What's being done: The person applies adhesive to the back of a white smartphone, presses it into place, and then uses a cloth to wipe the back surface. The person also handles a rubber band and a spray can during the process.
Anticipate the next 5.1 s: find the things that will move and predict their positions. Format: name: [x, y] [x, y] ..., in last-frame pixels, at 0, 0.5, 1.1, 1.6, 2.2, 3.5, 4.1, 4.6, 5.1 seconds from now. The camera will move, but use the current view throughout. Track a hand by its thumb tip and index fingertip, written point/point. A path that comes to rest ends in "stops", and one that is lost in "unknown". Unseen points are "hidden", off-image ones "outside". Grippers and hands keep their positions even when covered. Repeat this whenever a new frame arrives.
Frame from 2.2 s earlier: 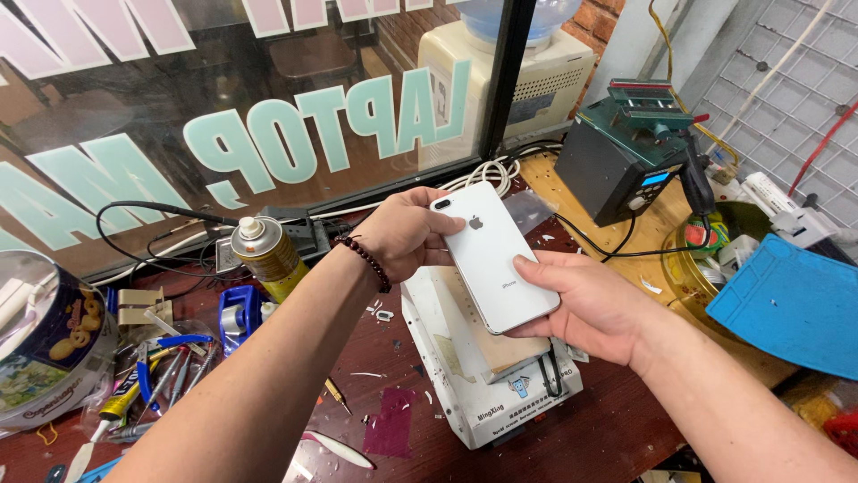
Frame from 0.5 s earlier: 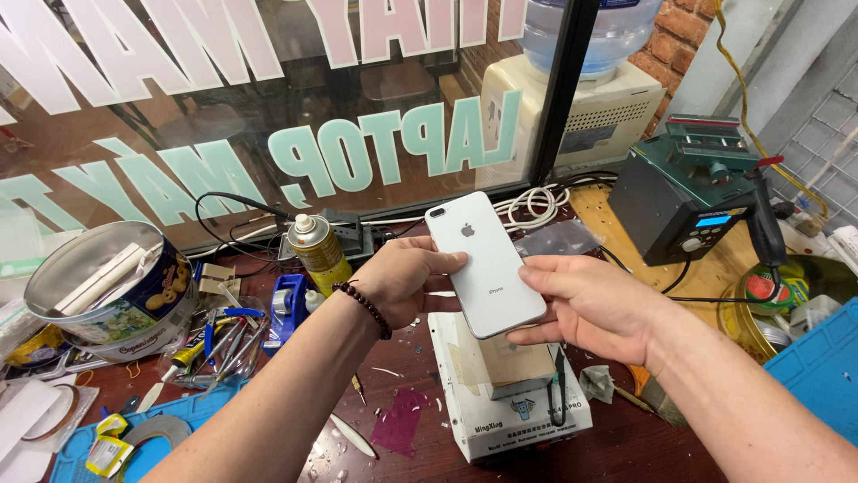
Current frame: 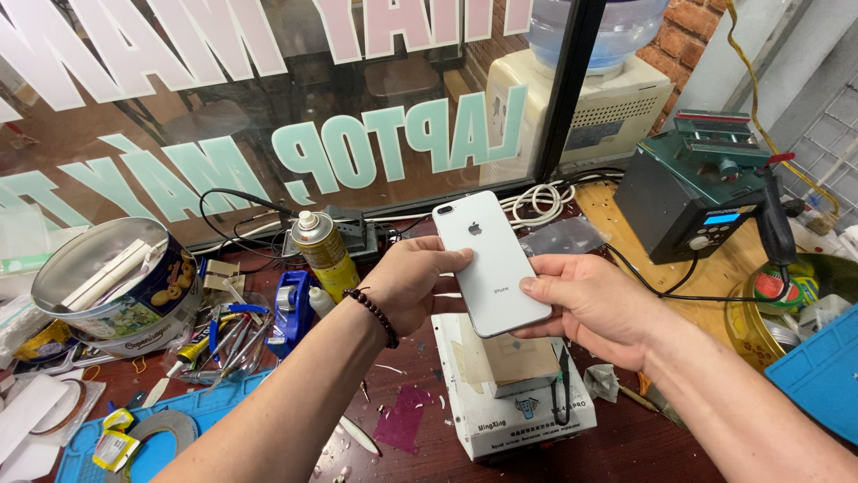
white iPhone: [491, 264] [490, 268] [465, 252] [444, 228] [447, 237] [479, 277] [498, 303] [496, 275] [517, 273]
left hand: [471, 252]/[474, 251] [483, 298]/[485, 292] [470, 244]/[484, 246] [447, 222]/[464, 217] [448, 227]/[466, 224] [464, 234]/[470, 231] [474, 245]/[487, 245] [460, 221]/[481, 216] [506, 271]/[517, 256]
right hand: [523, 280]/[500, 282] [510, 287]/[500, 291] [517, 257]/[520, 240] [499, 278]/[493, 289] [548, 224]/[521, 240] [512, 274]/[503, 266] [511, 247]/[496, 256] [526, 278]/[519, 274] [553, 276]/[536, 274]

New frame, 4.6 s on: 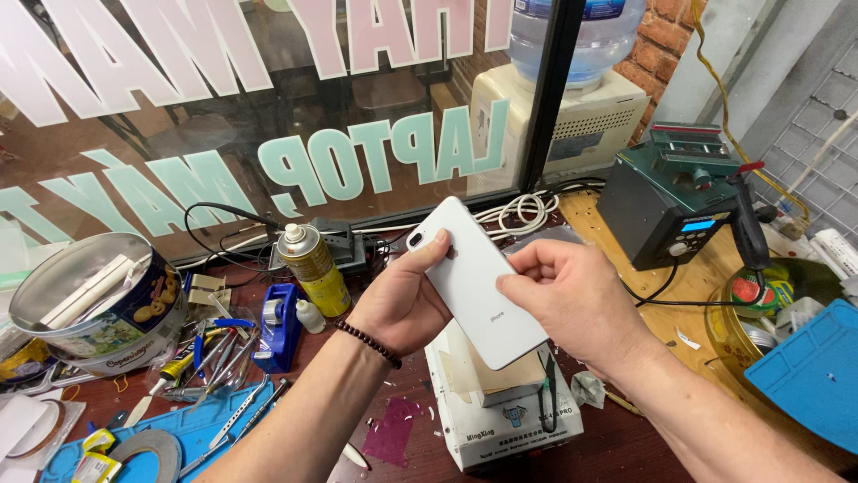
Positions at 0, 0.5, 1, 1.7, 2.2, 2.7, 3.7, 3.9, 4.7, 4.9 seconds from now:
white iPhone: [477, 283] [498, 281] [533, 265] [516, 291] [440, 298] [235, 368] outside outside outside outside
left hand: [441, 231]/[462, 225] [487, 279]/[497, 264] [494, 246]/[489, 233] [488, 253]/[490, 241] [408, 264]/[412, 248] [185, 336]/[207, 309] outside outside outside outside
right hand: [506, 285]/[500, 282] [533, 283]/[517, 281] [549, 286]/[513, 289] [541, 264]/[528, 233] [455, 275]/[441, 242] [236, 367]/[240, 356] outside outside outside outside

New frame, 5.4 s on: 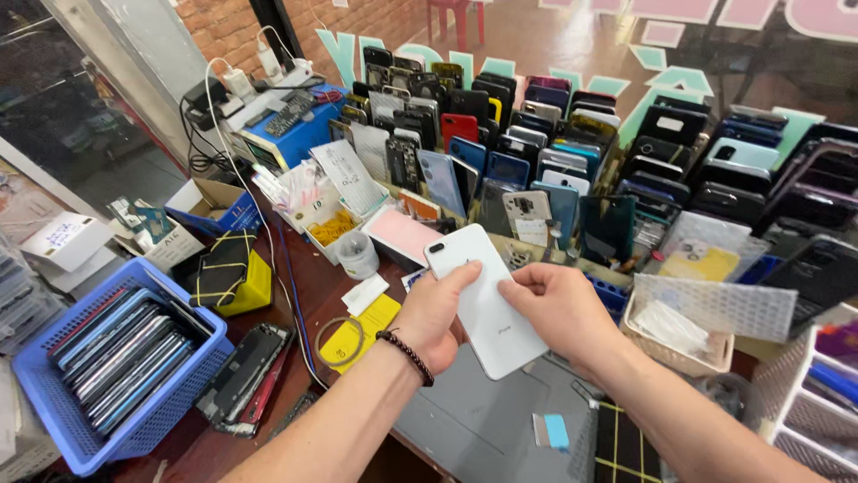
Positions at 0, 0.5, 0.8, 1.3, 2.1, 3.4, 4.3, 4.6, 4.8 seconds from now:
white iPhone: [485, 301] [376, 268] [304, 260] [296, 253] [351, 257] [492, 333] [487, 241] [475, 254] [473, 268]
yellow rubber band: hidden hidden hidden hidden hidden [587, 271] [487, 235] [490, 253] [490, 268]
bunch of yellow rubber bands: hidden hidden hidden hidden [407, 248] hidden [552, 406] stops
left hand: [477, 265]/[488, 260] [370, 233]/[378, 229] [298, 227]/[308, 228] [291, 224]/[301, 224] [347, 222]/[365, 228] [521, 291]/[557, 299] [481, 190]/[509, 196] [467, 209]/[492, 212] [466, 226]/[485, 229]
right hand: [501, 285]/[500, 292] [400, 232]/[411, 252] [343, 232]/[346, 220] [346, 229]/[353, 226] [419, 250]/[422, 260] [597, 281]/[598, 282] [491, 289]/[498, 296] [597, 358]/[598, 363] [579, 419]/[587, 409]

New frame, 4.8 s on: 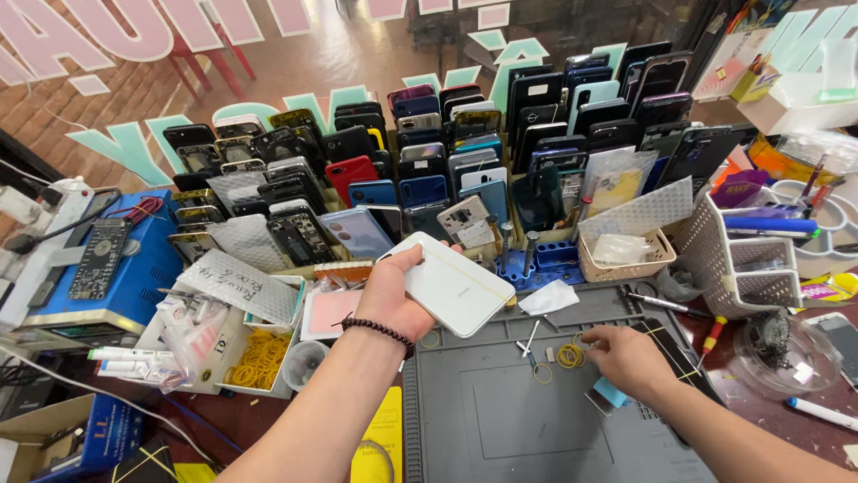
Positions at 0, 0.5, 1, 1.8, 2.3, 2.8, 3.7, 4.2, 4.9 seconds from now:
white iPhone: [446, 283] [484, 311] [542, 309] [509, 256] [533, 233] [545, 290] [545, 311] [546, 311] [484, 304]
yellow rubber band: [463, 272] [502, 309] [564, 305] [516, 237] [544, 215] [525, 283] [525, 303] [530, 300] [465, 312]
left hand: [418, 247]/[433, 241] [462, 252]/[491, 256] [549, 248]/[555, 238] [457, 209]/[476, 207] [472, 217]/[492, 216] [546, 219]/[558, 222] [540, 224]/[548, 234] [539, 260]/[559, 283] [478, 260]/[488, 260]
right hand: [590, 349]/[586, 337] [575, 325]/[578, 322] [566, 219]/[559, 223] [581, 264]/[573, 236] [590, 228]/[574, 230] [574, 229]/[557, 233] [569, 234]/[552, 242] [585, 236]/[563, 248] [567, 360]/[562, 356]

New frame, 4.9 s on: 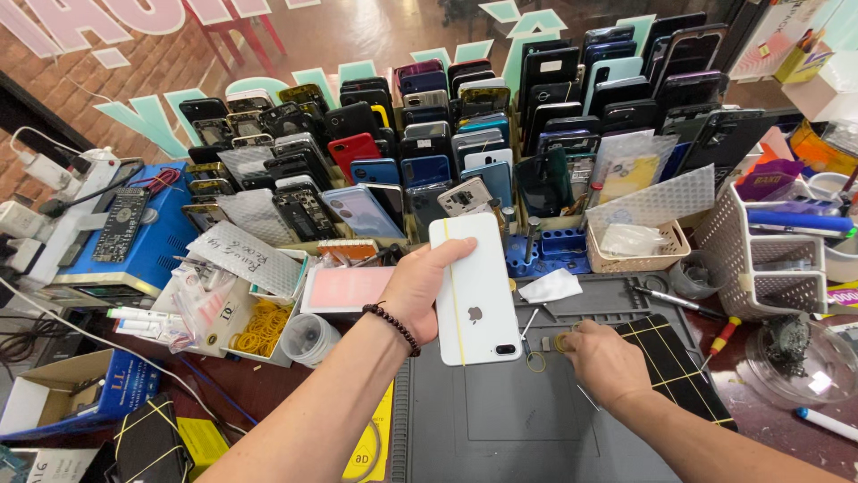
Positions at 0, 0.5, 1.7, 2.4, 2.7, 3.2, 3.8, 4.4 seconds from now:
white iPhone: [475, 288] [495, 288] [489, 264] [505, 260] [560, 262] [479, 302] [473, 277] [482, 286]
yellow rubber band: [454, 295] [480, 297] [471, 281] [495, 271] [563, 278] [496, 303] [486, 277] [492, 285]
yellow rubber band: hidden [573, 308] [508, 240] [511, 241] [553, 241] [462, 302] [454, 285] [460, 295]
small white cloth: [550, 286] [550, 286] [550, 286] [550, 286] [550, 286] [550, 286] [543, 277] [521, 266]
left hand: [470, 242]/[482, 244] [485, 234]/[502, 235] [465, 198]/[486, 205] [458, 219]/[474, 218] [495, 248]/[518, 255] [479, 279]/[494, 269] [463, 255]/[480, 250] [470, 259]/[491, 258]
right hand: [567, 352]/[562, 347] [586, 306]/[588, 308] [553, 277]/[556, 302] [575, 273]/[577, 264] [609, 224]/[591, 200] [567, 331]/[568, 323] [569, 299]/[566, 287] [554, 272]/[553, 267]

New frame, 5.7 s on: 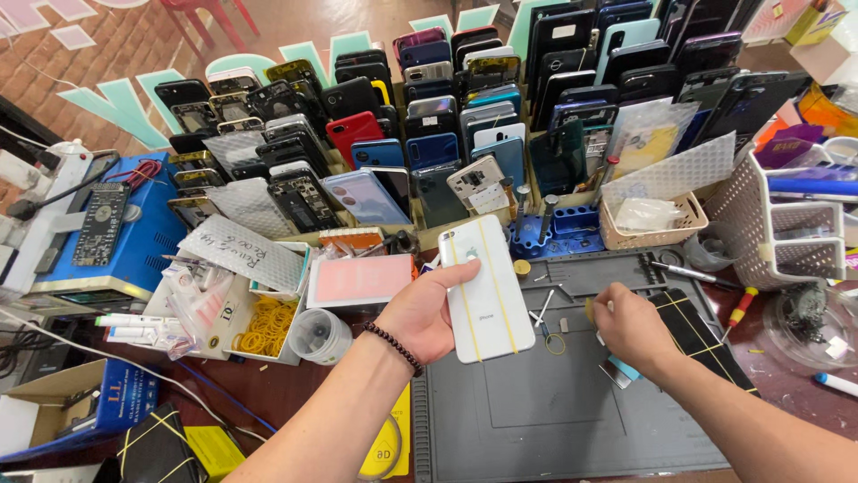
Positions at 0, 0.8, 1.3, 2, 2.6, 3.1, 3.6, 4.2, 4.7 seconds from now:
white iPhone: [485, 288] [506, 277] [791, 273] outside outside outside outside outside outside
yellow rubber band: [499, 287] [519, 275] [811, 274] outside outside outside outside outside outside
yellow rubber band: [466, 298] [486, 285] [755, 279] outside outside outside outside outside outside
bunch of yellow rubber bands: [591, 311] [730, 289] outside outside outside outside outside stops
left hand: [473, 263]/[495, 261] [493, 246]/[515, 247] [791, 236]/[811, 245] outside outside outside outside outside outside
right hand: [596, 305]/[604, 299] [563, 339]/[566, 337] outside/[842, 263] outside outside outside outside outside outside

